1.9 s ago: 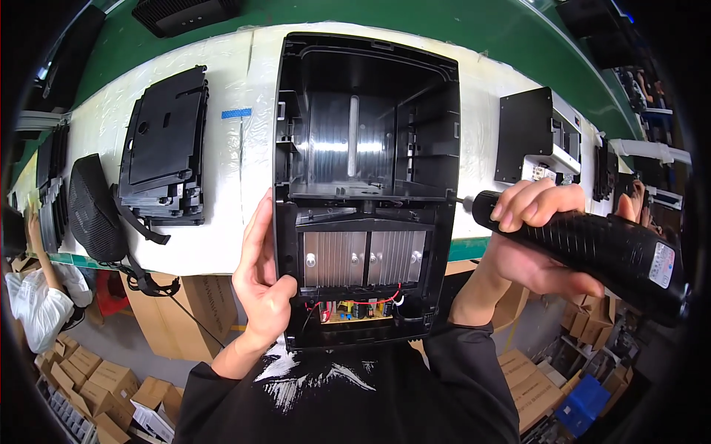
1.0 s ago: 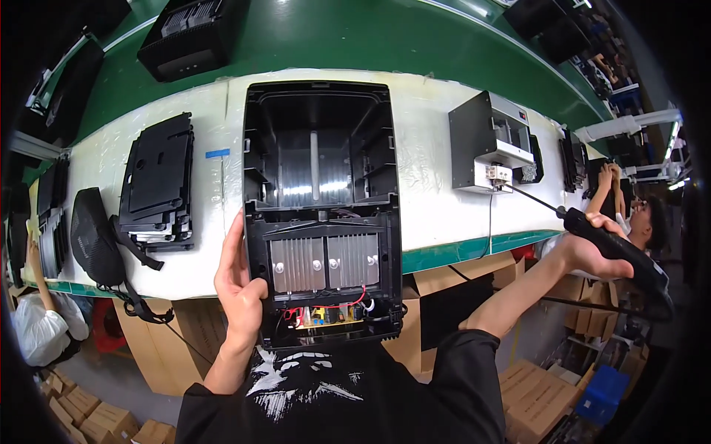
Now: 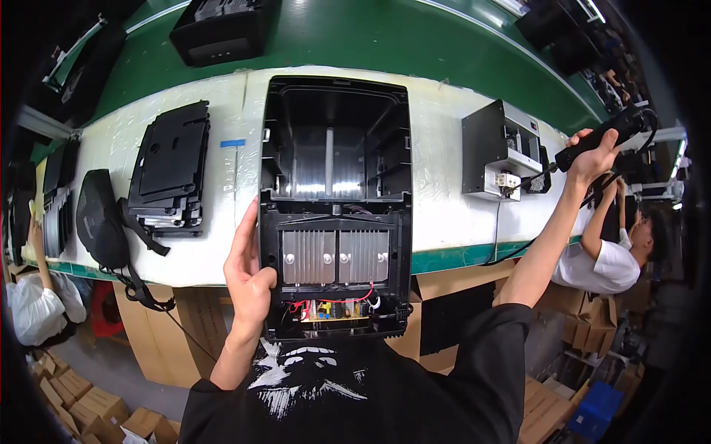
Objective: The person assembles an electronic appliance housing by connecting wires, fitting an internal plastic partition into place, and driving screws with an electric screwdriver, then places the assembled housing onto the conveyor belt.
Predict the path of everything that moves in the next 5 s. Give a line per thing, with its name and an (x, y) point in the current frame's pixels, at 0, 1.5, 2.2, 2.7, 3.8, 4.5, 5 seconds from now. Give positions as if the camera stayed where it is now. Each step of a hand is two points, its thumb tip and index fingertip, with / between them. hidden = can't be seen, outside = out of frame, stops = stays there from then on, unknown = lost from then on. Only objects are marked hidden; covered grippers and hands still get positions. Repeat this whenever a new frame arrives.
black appliance housing with power cord: (336, 206) (346, 237) (342, 245) (340, 244) (341, 244) (343, 241) (352, 242)
black electric screwdriver: (594, 142) (479, 127) (453, 125) (447, 129) (447, 138) (451, 139) (479, 134)
left hand: (270, 277)/(256, 203) (288, 228)/(338, 176) (287, 215)/(343, 170) (290, 216)/(343, 169) (292, 215)/(347, 169) (291, 216)/(346, 170) (291, 197)/(362, 168)
right hand: (614, 132)/(602, 127) (652, 245)/(477, 108) (544, 174)/(433, 46) (569, 182)/(423, 95) (573, 194)/(426, 114) (594, 196)/(444, 109) (611, 187)/(474, 113)

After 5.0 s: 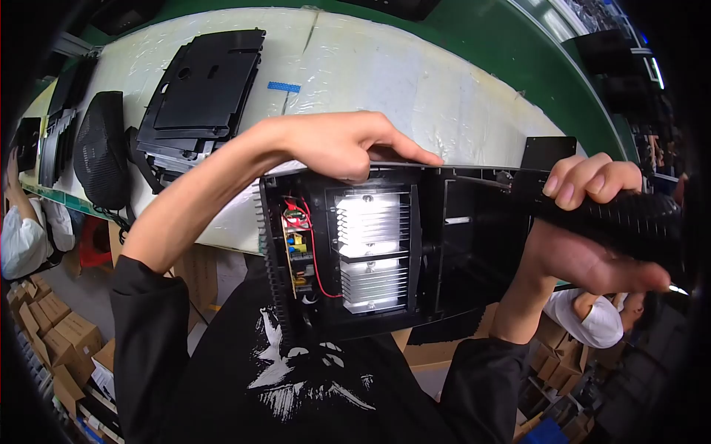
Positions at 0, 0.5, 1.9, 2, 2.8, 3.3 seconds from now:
black appliance housing with power cord: (411, 246) (422, 239) (414, 233) (413, 233) (418, 241) (433, 214)
black electric screwdriver: (600, 213) hidden (584, 187) (584, 185) (632, 307) (573, 402)
left hand: (354, 174)/(443, 166) (376, 160)/(453, 163) (371, 150)/(451, 151) (371, 150)/(450, 151) (382, 150)/(446, 154) (455, 122)/(489, 155)

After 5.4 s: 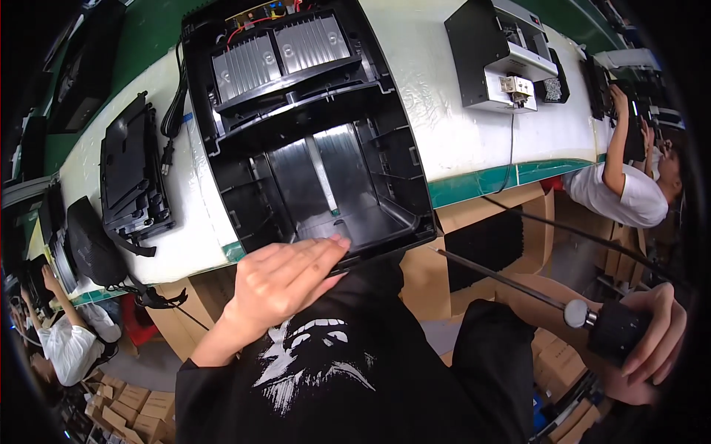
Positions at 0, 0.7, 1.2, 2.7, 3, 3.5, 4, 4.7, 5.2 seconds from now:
black appliance housing with power cord: (306, 122) (306, 125) (308, 124) (305, 117) (306, 116) (315, 114) (338, 97) (342, 97) (345, 95)
black electric screwdriver: (622, 333) (573, 305) (560, 307) (643, 190) (642, 167) (623, 48) (667, 325) (492, 398) (412, 392)
left hand: (333, 270)/(338, 241) (334, 270)/(341, 243) (341, 272)/(341, 243) (328, 275)/(318, 258) (330, 276)/(319, 259) (326, 272)/(315, 253) (340, 262)/(323, 239) (347, 255)/(335, 237) (343, 261)/(331, 237)

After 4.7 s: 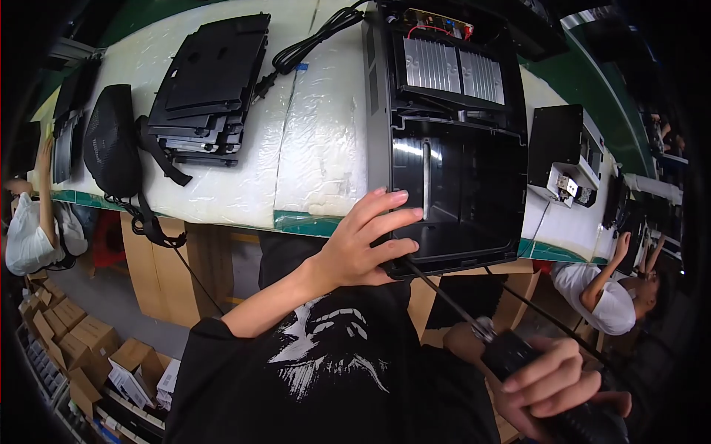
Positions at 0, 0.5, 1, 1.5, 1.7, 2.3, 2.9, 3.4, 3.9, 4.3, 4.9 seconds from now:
black electric screwdriver: (539, 388) (523, 369) (516, 363) (511, 366) (507, 361) (477, 352) (561, 371) (601, 258) (554, 219) (558, 228) (564, 234)
left hand: (408, 265)/(412, 247) (402, 269)/(412, 245) (406, 282)/(415, 248) (406, 281)/(411, 247) (405, 283)/(409, 248) (408, 278)/(406, 256) (411, 270)/(407, 250) (339, 197)/(345, 166) (318, 67)/(304, 34) (343, 69)/(345, 65) (399, 67)/(426, 74)

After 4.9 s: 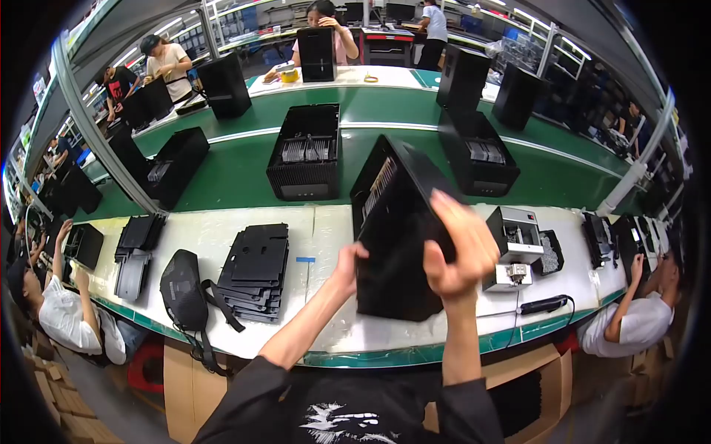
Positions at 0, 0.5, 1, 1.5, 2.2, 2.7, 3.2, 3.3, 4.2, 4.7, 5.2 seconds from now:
black appliance housing with power cord: (405, 228) (389, 121) (442, 121) stops
left hand: (370, 250)/(388, 248) (389, 132)/(405, 124) (381, 195)/(396, 192) (358, 283)/(365, 279) (356, 283)/(363, 279) (356, 282)/(363, 278) (357, 280)/(363, 274) (358, 273)/(363, 266) (353, 184)/(356, 160) (364, 222)/(361, 207) (365, 222)/(363, 208)
right hand: (444, 244)/(447, 210) (386, 292)/(400, 277) (389, 292)/(403, 278) (391, 294)/(402, 278) (394, 293)/(402, 282) (422, 280)/(421, 275) stops

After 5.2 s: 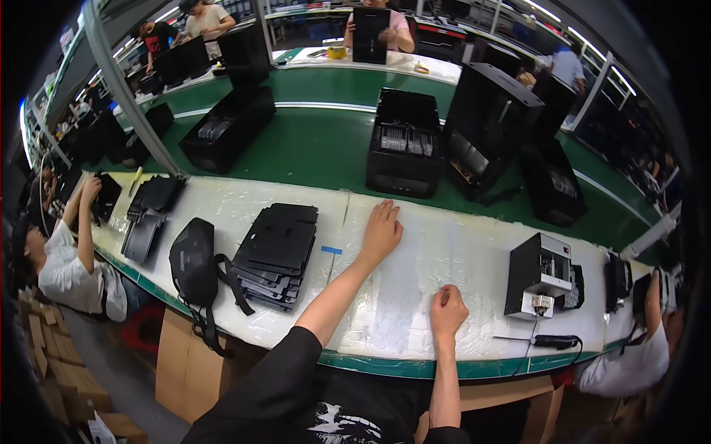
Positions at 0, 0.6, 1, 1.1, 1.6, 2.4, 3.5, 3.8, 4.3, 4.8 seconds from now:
left hand: (396, 222)/(396, 207) (400, 229)/(402, 220) (401, 227)/(400, 217) (402, 227)/(401, 218) (395, 227)/(399, 217) (369, 223)/(374, 216) (383, 228)/(387, 229) (384, 228)/(388, 229) (393, 249)/(399, 250) (399, 263)/(403, 258)
right hand: (443, 293)/(444, 291) (449, 293)/(449, 291) (451, 291)/(451, 289) (451, 292)/(451, 291) (443, 293)/(444, 291) (422, 291)/(426, 291) (432, 290)/(435, 287) (431, 289)/(433, 286) (429, 288)/(431, 287) (404, 255)/(403, 255)

